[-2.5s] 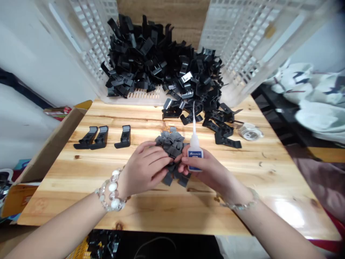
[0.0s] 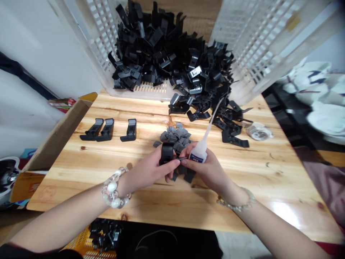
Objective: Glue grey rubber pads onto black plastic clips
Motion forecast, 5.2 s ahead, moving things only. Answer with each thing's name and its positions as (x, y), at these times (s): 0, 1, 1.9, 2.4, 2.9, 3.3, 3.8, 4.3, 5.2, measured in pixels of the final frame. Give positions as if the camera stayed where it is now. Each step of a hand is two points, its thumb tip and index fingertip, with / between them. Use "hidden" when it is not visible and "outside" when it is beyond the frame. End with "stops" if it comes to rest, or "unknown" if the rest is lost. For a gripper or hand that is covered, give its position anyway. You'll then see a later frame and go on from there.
white glue bottle with blue label: (199, 152) (211, 135) (241, 135) (240, 136) (236, 136) (237, 136) (240, 135) (212, 138) (211, 146)
black plastic clip: (168, 153) (167, 150) (171, 159) (172, 161) (172, 160) (172, 161) (171, 161) (171, 156) (161, 142)
left hand: (179, 163)/(176, 158) (175, 149)/(171, 150) (177, 156)/(176, 158) (178, 159)/(176, 161) (179, 159)/(176, 161) (178, 159)/(176, 162) (178, 158)/(176, 162) (178, 157)/(177, 156) (167, 145)/(165, 145)
right hand: (181, 161)/(188, 154) (204, 137)/(199, 132) (235, 128)/(242, 129) (230, 131)/(239, 131) (225, 131)/(234, 130) (227, 130)/(236, 131) (230, 129)/(240, 131) (210, 141)/(215, 136) (205, 154)/(209, 146)

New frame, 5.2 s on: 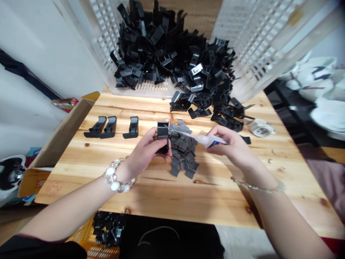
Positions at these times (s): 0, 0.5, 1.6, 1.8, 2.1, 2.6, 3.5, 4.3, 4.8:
white glue bottle with blue label: (212, 142) (217, 140) (203, 148) (198, 154) (198, 157) (203, 151) (198, 155) (200, 149) (199, 151)
black plastic clip: (162, 138) (165, 139) (176, 154) (178, 157) (179, 158) (178, 160) (179, 161) stops
left hand: (168, 140)/(166, 141) (169, 141)/(168, 141) (182, 159)/(181, 151) (184, 161)/(181, 157) (185, 164)/(182, 159) (185, 165)/(183, 162) (184, 166)/(184, 165) (185, 168)/(186, 163) (185, 169)/(186, 164)
right hand: (206, 149)/(210, 142) (211, 146)/(215, 140) (185, 158)/(192, 157) (183, 158)/(184, 156) (185, 158)/(186, 159) (189, 153)/(192, 153) (190, 154)/(190, 156) (187, 155)/(191, 152) (188, 156)/(190, 153)

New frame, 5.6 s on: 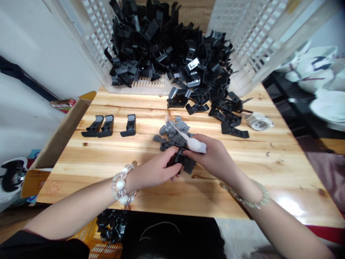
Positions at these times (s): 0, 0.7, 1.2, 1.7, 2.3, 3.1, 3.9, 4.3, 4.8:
white glue bottle with blue label: (196, 145) (196, 146) (201, 141) (204, 138) (199, 142) (200, 142) (202, 135) (204, 131) (200, 134)
black plastic clip: (177, 159) (178, 159) (177, 159) (172, 158) (171, 163) (170, 162) (168, 158) (164, 154) (167, 157)
grey rubber pad: (182, 152) (182, 150) (181, 148) (177, 146) (177, 153) (177, 152) (173, 147) (170, 144) (173, 147)
left hand: (183, 164)/(183, 161) (182, 161)/(183, 158) (183, 160)/(182, 157) (177, 157)/(181, 153) (179, 151)/(180, 157) (179, 149)/(176, 159) (175, 150)/(179, 150) (169, 142)/(176, 143) (174, 144)/(175, 151)
right hand: (186, 151)/(189, 149) (186, 150)/(189, 149) (186, 148)/(190, 146) (186, 146)/(191, 144) (183, 151)/(188, 148) (184, 153)/(188, 149) (196, 132)/(202, 131) (199, 129)/(203, 127) (196, 131)/(198, 129)

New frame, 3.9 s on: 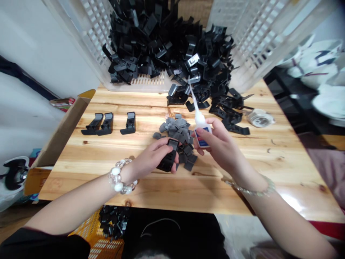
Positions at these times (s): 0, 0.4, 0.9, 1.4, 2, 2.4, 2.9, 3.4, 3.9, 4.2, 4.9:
white glue bottle with blue label: (203, 132) (204, 128) (200, 130) (200, 131) (207, 126) (206, 128) (206, 127) (213, 127) (207, 133) (202, 135) (201, 138)
black plastic clip: (168, 155) (164, 152) (167, 154) (164, 150) (145, 124) (147, 125) (144, 128) (155, 171) (165, 185) stops
grey rubber pad: (173, 145) (170, 141) (173, 144) (169, 139) (144, 115) (147, 117) (146, 121) (162, 171) (171, 186) stops
left hand: (175, 147)/(179, 148) (169, 139)/(176, 140) (174, 141)/(175, 148) (171, 138)/(173, 141) (143, 117)/(142, 104) (155, 131)/(156, 127) (150, 133)/(149, 124) (151, 180)/(157, 164) (169, 193)/(173, 181) stops
right hand: (196, 128)/(202, 127) (199, 126)/(203, 124) (196, 128)/(199, 125) (196, 127)/(199, 126) (201, 124)/(205, 122) (200, 126)/(205, 122) (200, 126)/(204, 122) (203, 132)/(205, 125) (199, 129)/(203, 134) (193, 133)/(199, 137) (191, 135)/(202, 139)

